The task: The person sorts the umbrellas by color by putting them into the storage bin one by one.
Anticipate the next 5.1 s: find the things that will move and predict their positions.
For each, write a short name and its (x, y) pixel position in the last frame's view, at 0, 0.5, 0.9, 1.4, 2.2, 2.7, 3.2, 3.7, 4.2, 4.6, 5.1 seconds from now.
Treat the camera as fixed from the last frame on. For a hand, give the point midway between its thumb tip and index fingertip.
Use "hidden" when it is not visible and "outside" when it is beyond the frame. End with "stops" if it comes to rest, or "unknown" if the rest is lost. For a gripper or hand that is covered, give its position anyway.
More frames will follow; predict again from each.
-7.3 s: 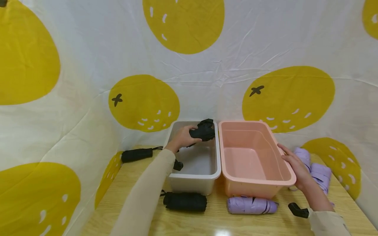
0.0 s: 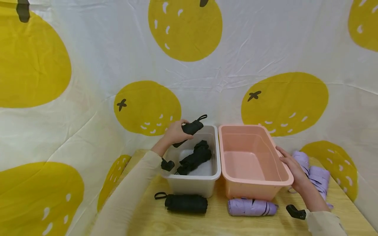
folded black umbrella: (188, 130) (195, 135) (194, 141) (194, 144) (194, 147) (190, 150) stops
left hand: (191, 131) (197, 136) (196, 141) (195, 145) (193, 147) (197, 134) (198, 120) (188, 137) (190, 198) (187, 209) (187, 210)

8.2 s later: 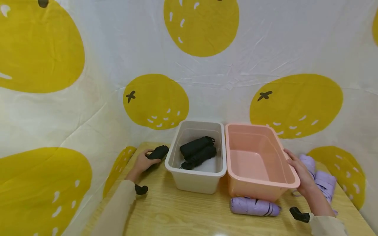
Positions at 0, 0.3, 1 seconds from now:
folded black umbrella: (155, 155) (155, 143) (169, 122)
left hand: (155, 156) (154, 143) (168, 122)

